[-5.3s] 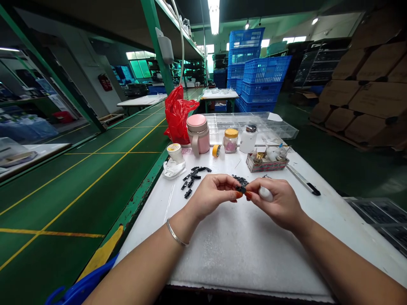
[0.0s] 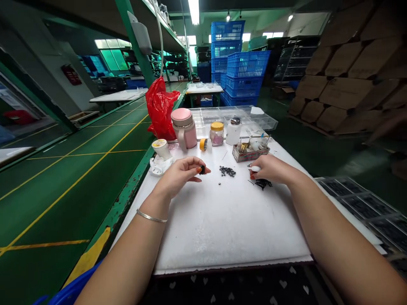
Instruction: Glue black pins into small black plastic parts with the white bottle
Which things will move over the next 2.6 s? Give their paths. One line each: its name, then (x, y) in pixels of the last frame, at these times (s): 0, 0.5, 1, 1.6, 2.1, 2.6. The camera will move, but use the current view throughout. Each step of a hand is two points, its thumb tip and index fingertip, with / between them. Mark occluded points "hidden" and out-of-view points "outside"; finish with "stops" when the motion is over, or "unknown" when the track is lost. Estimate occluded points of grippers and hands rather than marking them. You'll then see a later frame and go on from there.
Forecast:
white glue bottle: (256, 169) (249, 170) (245, 165) (244, 168) (244, 167) (238, 176)
small black plastic part: (203, 169) (210, 173) (212, 174) (214, 174) (213, 199) (216, 179)
left hand: (206, 168)/(204, 167) (214, 173)/(216, 168) (212, 173)/(215, 169) (216, 173)/(216, 169) (217, 197)/(219, 197) (218, 177)/(214, 176)
right hand: (254, 178)/(256, 179) (248, 176)/(249, 179) (234, 172)/(231, 173) (229, 172)/(231, 176) (229, 170)/(232, 174) (227, 180)/(227, 183)

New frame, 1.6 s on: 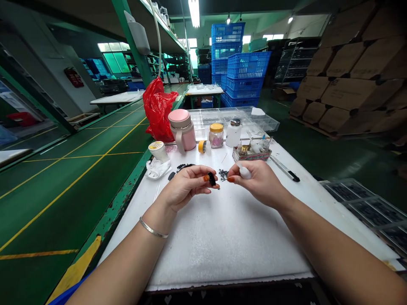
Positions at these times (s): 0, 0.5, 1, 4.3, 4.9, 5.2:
white glue bottle: (245, 173) (244, 171) (238, 181) (242, 168) (250, 161) (250, 161)
small black plastic part: (212, 180) (212, 205) (214, 184) (223, 175) (230, 162) (230, 161)
left hand: (213, 179)/(214, 174) (215, 203)/(218, 203) (216, 183)/(212, 181) (212, 173)/(216, 169) (216, 188)/(221, 190) (218, 185)/(220, 189)
right hand: (229, 177)/(230, 181) (228, 175)/(232, 179) (226, 185)/(227, 188) (229, 175)/(232, 179) (231, 166)/(235, 167) (231, 166)/(235, 168)

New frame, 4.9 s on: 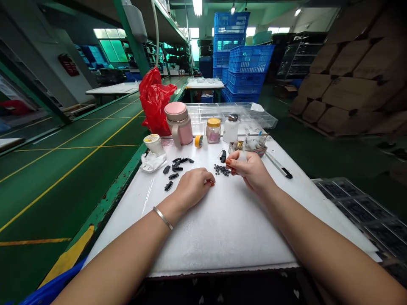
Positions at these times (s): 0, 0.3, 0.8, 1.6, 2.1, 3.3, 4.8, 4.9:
white glue bottle: (242, 157) (242, 156) (237, 161) (230, 168) (229, 171) (225, 172) (238, 158) (243, 156)
small black plastic part: (223, 157) (223, 156) (218, 163) (210, 169) (212, 170) (210, 170) stops
left hand: (210, 183)/(214, 185) (211, 180)/(212, 183) (207, 169)/(208, 167) (208, 165)/(208, 164) (210, 171)/(212, 168) (211, 171)/(207, 168) (211, 176)/(211, 172) (210, 176)/(211, 173)
right hand: (224, 161)/(228, 162) (223, 160)/(228, 163) (219, 166)/(223, 169) (212, 173)/(218, 177) (210, 174)/(219, 180) (209, 180)/(211, 179) (225, 161)/(235, 151) (228, 160)/(241, 153)

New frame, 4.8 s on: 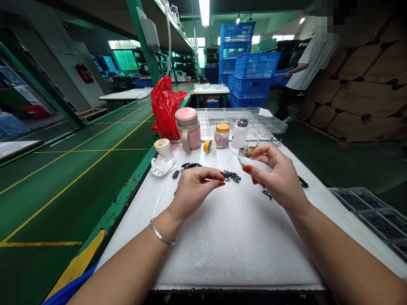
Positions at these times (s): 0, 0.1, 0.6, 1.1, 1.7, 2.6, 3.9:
white glue bottle: (256, 165) (261, 163) (265, 159) (263, 161) stops
right hand: (242, 167)/(251, 157) (245, 167)/(258, 160) (253, 161)/(252, 162) (249, 164)/(250, 162) (250, 164)/(251, 164) (250, 165)/(251, 164) (246, 167)/(252, 158)

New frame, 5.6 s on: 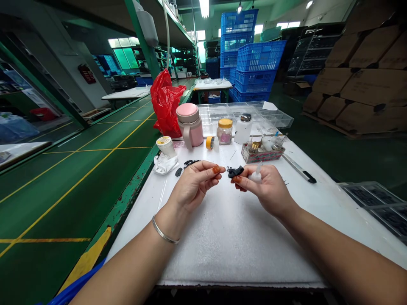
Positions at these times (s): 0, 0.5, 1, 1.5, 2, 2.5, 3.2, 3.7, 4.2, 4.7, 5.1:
left hand: (222, 169)/(218, 168) (223, 172)/(216, 173) (224, 172)/(217, 171) (224, 174)/(219, 170) (224, 170)/(219, 169) (225, 170)/(221, 170) (226, 171)/(226, 169) (224, 171)/(218, 171) (225, 174)/(219, 169) (227, 176)/(222, 172) (231, 180)/(222, 175)
right hand: (232, 178)/(237, 187) (233, 179)/(238, 188) (234, 178)/(238, 187) (234, 178)/(239, 188) (233, 178)/(238, 187) (234, 180)/(239, 189) (234, 180)/(239, 189) (233, 182)/(238, 191) stops

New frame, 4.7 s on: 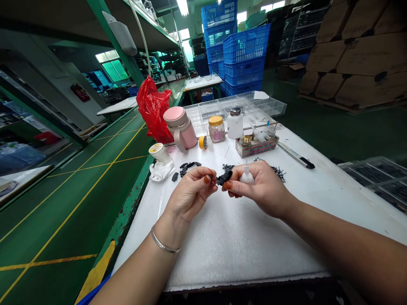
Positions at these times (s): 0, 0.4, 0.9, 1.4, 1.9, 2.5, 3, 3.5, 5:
left hand: (215, 178)/(212, 173) (219, 181)/(212, 177) (219, 181)/(213, 177) (220, 182)/(213, 177) (219, 181)/(213, 176) (216, 177)/(212, 174) (216, 178)/(213, 175) (217, 179)/(212, 174) (222, 189)/(213, 183)
right hand: (220, 186)/(232, 195) (226, 185)/(230, 193) (228, 186)/(231, 193) (227, 185)/(230, 193) (223, 187)/(229, 193) (219, 187)/(230, 195) (217, 184)/(230, 194) (218, 185)/(230, 194) (227, 191)/(232, 198)

